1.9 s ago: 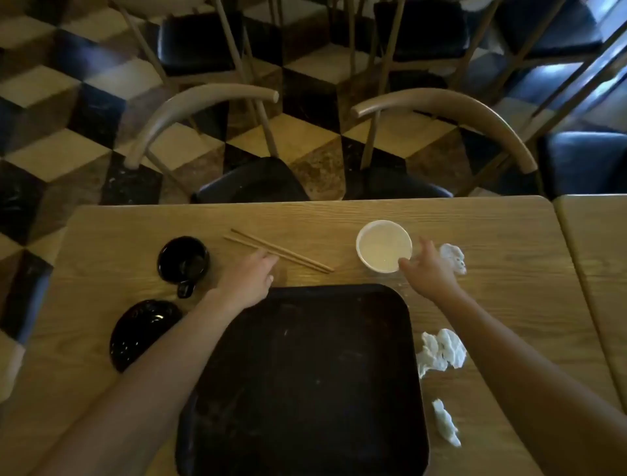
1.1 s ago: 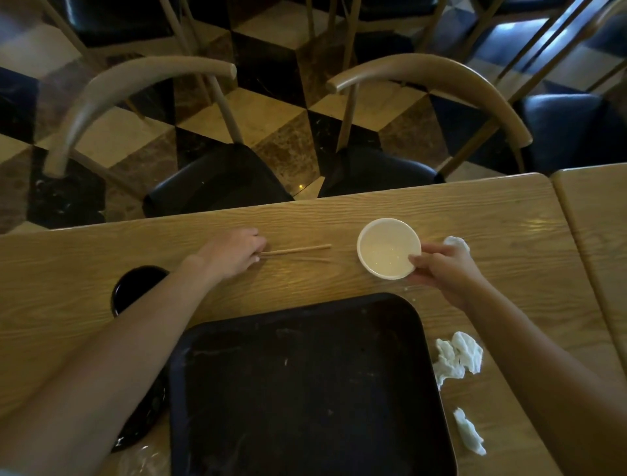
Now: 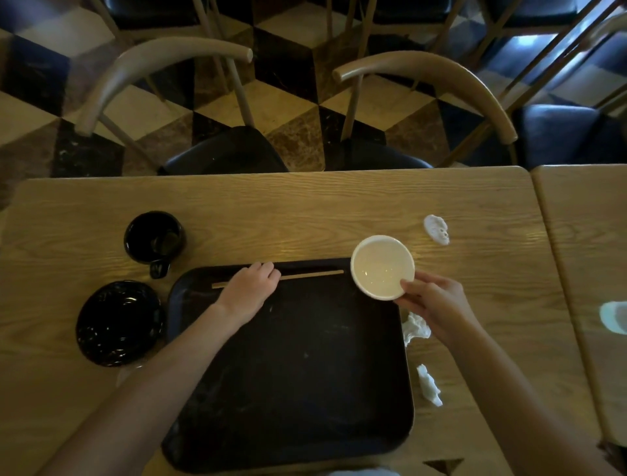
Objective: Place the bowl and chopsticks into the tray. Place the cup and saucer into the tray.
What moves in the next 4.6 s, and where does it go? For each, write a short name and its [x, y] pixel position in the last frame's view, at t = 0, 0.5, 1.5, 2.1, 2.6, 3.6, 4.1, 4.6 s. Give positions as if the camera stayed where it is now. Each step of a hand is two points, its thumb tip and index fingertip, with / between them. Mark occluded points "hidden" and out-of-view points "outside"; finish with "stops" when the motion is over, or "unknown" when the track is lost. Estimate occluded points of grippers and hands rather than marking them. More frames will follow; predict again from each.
white bowl: [382, 267] [370, 286] [363, 278] stops
black cup: [154, 238] [154, 238] [154, 238] [154, 238] [154, 238] [160, 236] [158, 232] [193, 237]
black saucer: [120, 323] [120, 323] [120, 323] [120, 323] [120, 323] [120, 322] [114, 319] [170, 327]
left hand: [261, 293]/[276, 277] [259, 297]/[274, 280] [268, 289]/[277, 274] [263, 298]/[265, 278] [194, 345]/[190, 333] [88, 348]/[84, 342] [82, 346]/[80, 339] [139, 354]/[131, 348]
right hand: [402, 283]/[401, 272] [390, 301]/[389, 288] [382, 289]/[385, 281] [398, 301]/[397, 293] [371, 298]/[366, 283] [143, 279]/[142, 284] [146, 261]/[150, 263] [187, 273]/[192, 275]

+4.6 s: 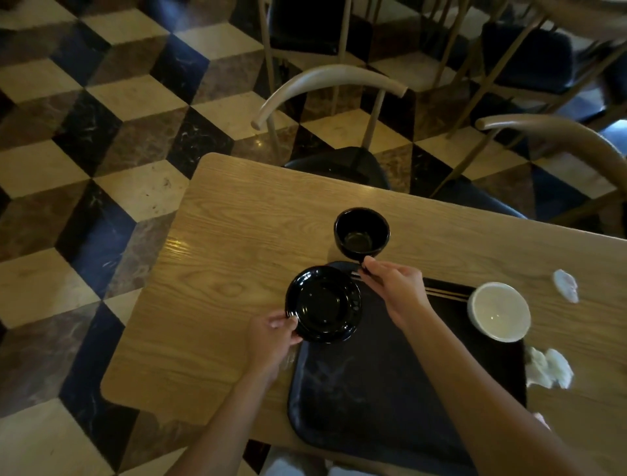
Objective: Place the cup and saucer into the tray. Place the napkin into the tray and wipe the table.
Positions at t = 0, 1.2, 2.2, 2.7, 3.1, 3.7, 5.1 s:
black cup: [362, 233] [348, 298] stops
black saucer: [323, 304] [344, 299] stops
clear plastic wrapper: [290, 357] [290, 357] [290, 357] [293, 367] [295, 376] [422, 394] [364, 376]
large crumpled white napkin: [549, 368] [549, 368] [549, 368] [549, 368] [549, 368] [528, 361] [511, 380]
left hand: [295, 320]/[293, 313] [323, 329]/[320, 325] [322, 336]/[319, 330] [278, 377]/[287, 342] [297, 385]/[296, 366] [435, 406]/[427, 366] [370, 396]/[370, 356]
right hand: [366, 261]/[364, 265] [344, 332]/[342, 332] [346, 331]/[340, 338] [426, 378]/[422, 365] [534, 448]/[533, 405] [565, 388]/[558, 353] [528, 405]/[526, 379]

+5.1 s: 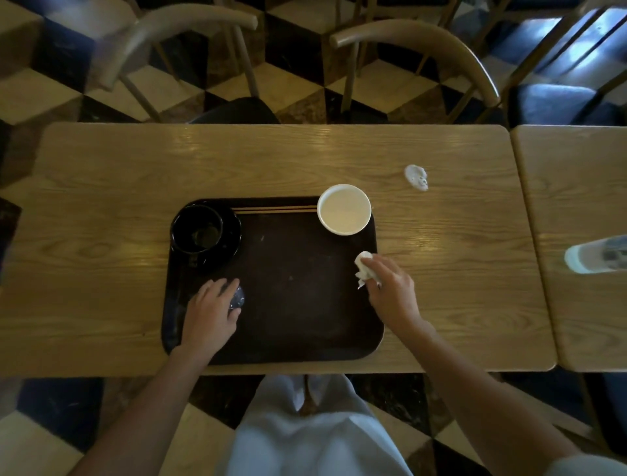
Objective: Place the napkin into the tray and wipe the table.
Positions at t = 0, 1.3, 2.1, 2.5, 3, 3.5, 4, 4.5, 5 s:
clear plastic wrapper: [235, 297] [206, 317] [193, 318] [193, 318] [193, 318] [193, 318] hidden hidden hidden
large crumpled white napkin: [365, 269] [332, 310] [336, 314] stops
small twisted white napkin: hidden hidden [372, 276] [411, 191] [370, 176] [381, 231] [447, 149] [415, 168] [414, 158]
left hand: [236, 311]/[233, 277] [213, 334]/[205, 291] [279, 274]/[277, 248] [328, 188]/[323, 174] [339, 180]/[348, 158] [339, 182]/[349, 158] [374, 163]/[383, 145] [390, 157]/[399, 139] [388, 153]/[395, 135]
right hand: [370, 283]/[364, 261] [326, 315]/[334, 291] [374, 266]/[376, 264] [403, 194]/[399, 190] [372, 192]/[365, 191] [386, 253]/[372, 248] [449, 169]/[445, 161] [416, 189]/[407, 186] [414, 170]/[408, 173]

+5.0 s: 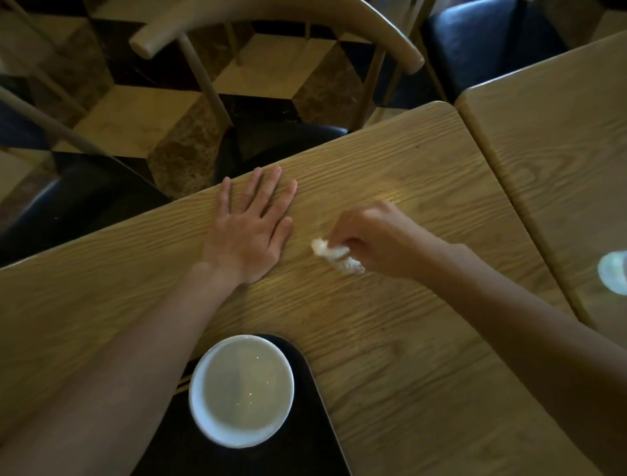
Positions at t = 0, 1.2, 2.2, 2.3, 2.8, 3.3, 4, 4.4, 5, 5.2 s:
small twisted white napkin: [328, 250] [344, 196] [353, 309] [362, 280] [366, 291] [355, 293] [338, 227] [338, 225] [360, 396] [354, 403]
left hand: [289, 217]/[290, 179] [288, 218]/[288, 179] [284, 216]/[283, 177] [284, 216]/[284, 177] [283, 217]/[284, 178] [283, 216]/[283, 176] [283, 215]/[283, 177] [282, 216]/[282, 178] [225, 265]/[228, 233] [162, 353]/[153, 309]
right hand: [340, 237]/[332, 244] [358, 193]/[345, 189] [369, 291]/[348, 306] [378, 261]/[356, 269] [386, 282]/[365, 287] [361, 309]/[356, 296] [352, 222]/[340, 219] [347, 221]/[340, 217] [378, 386]/[359, 391] [377, 402]/[359, 395]

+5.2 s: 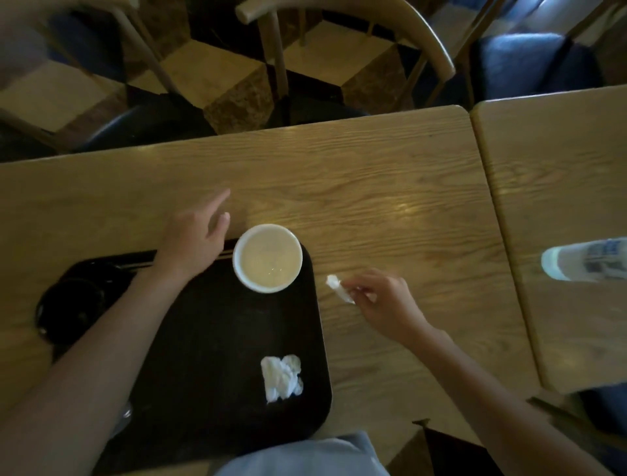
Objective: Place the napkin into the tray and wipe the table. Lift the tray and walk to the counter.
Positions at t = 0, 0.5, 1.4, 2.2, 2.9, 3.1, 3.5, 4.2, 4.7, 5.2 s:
white bowl: [267, 258] [267, 258] [267, 258] [267, 258] [267, 258] [262, 256] [201, 243] outside hidden hidden
pair of wooden chopsticks: [145, 265] [145, 265] [145, 265] [145, 265] [159, 281] [155, 282] [81, 301] outside hidden hidden
black cup: [70, 310] [70, 310] [70, 310] [70, 310] [78, 310] [71, 313] outside outside outside hidden
black saucer: [91, 304] [91, 304] [91, 304] [91, 304] [100, 308] [95, 312] [28, 354] outside outside outside
clear plastic wrapper: [122, 419] [122, 419] [122, 419] [122, 419] [108, 421] [107, 423] outside outside outside outside
large crumpled white napkin: [281, 378] [281, 378] [281, 378] [281, 378] [286, 374] [284, 373] [263, 373] outside outside outside
small twisted white napkin: [339, 289] [285, 347] [281, 368] hidden hidden hidden hidden hidden hidden hidden
dark rectangular tray: [191, 358] [191, 358] [191, 358] [194, 350] [199, 356] [196, 356] [162, 378] outside outside outside
left hand: [229, 214]/[227, 188] [194, 376]/[193, 338] [192, 417]/[200, 374] [62, 371]/[42, 355] [71, 357]/[70, 364] [66, 362]/[66, 368] [4, 421]/[9, 426] outside outside unknown
right hand: [354, 291]/[344, 284] [302, 351]/[290, 343] [288, 363]/[281, 356] [312, 322]/[319, 311] [302, 312]/[316, 314] [298, 310]/[312, 310] [262, 296]/[277, 297] [97, 351]/[121, 342] outside outside

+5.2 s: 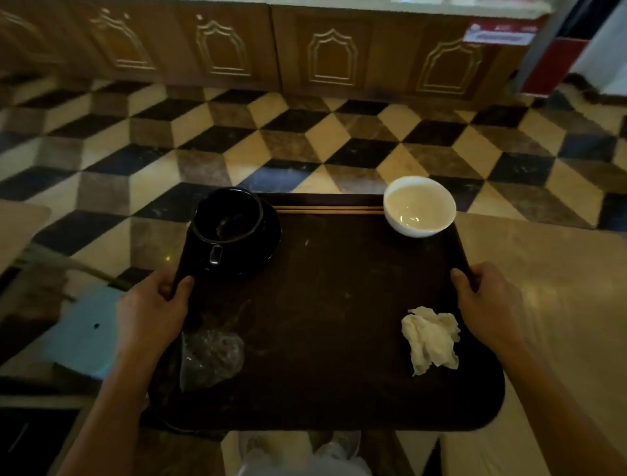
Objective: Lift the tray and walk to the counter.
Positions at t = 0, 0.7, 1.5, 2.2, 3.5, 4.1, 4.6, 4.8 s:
white bowl: [419, 206] [225, 196] [226, 135] [224, 57] outside outside outside outside
pair of wooden chopsticks: [324, 210] [163, 206] [175, 153] [184, 80] [195, 11] outside outside outside
black cup: [227, 218] [85, 219] [110, 172] [127, 101] [155, 32] [164, 11] outside outside
black saucer: [235, 235] [95, 237] [118, 187] [134, 114] [160, 41] [169, 19] [160, 0] outside
clear plastic wrapper: [211, 358] [78, 362] [104, 287] [128, 200] [157, 101] [169, 74] [157, 49] [154, 43]
large crumpled white napkin: [430, 340] [247, 323] [243, 232] [246, 137] [239, 42] [245, 19] outside outside
dark rectangular tray: [326, 308] [179, 301] [188, 231] [199, 147] [207, 59] [214, 35] [198, 14] [193, 8]
left hand: [189, 274]/[185, 288] [27, 281]/[25, 294] [68, 213]/[65, 223] [99, 131]/[97, 139] [137, 47]/[136, 54] [151, 25]/[150, 31] [141, 0]/[141, 6] outside
right hand: [456, 269]/[464, 280] [303, 256]/[318, 261] [286, 191]/[300, 196] [278, 113]/[288, 121] [264, 33]/[271, 41] [264, 12]/[270, 17] outside/[252, 1] outside

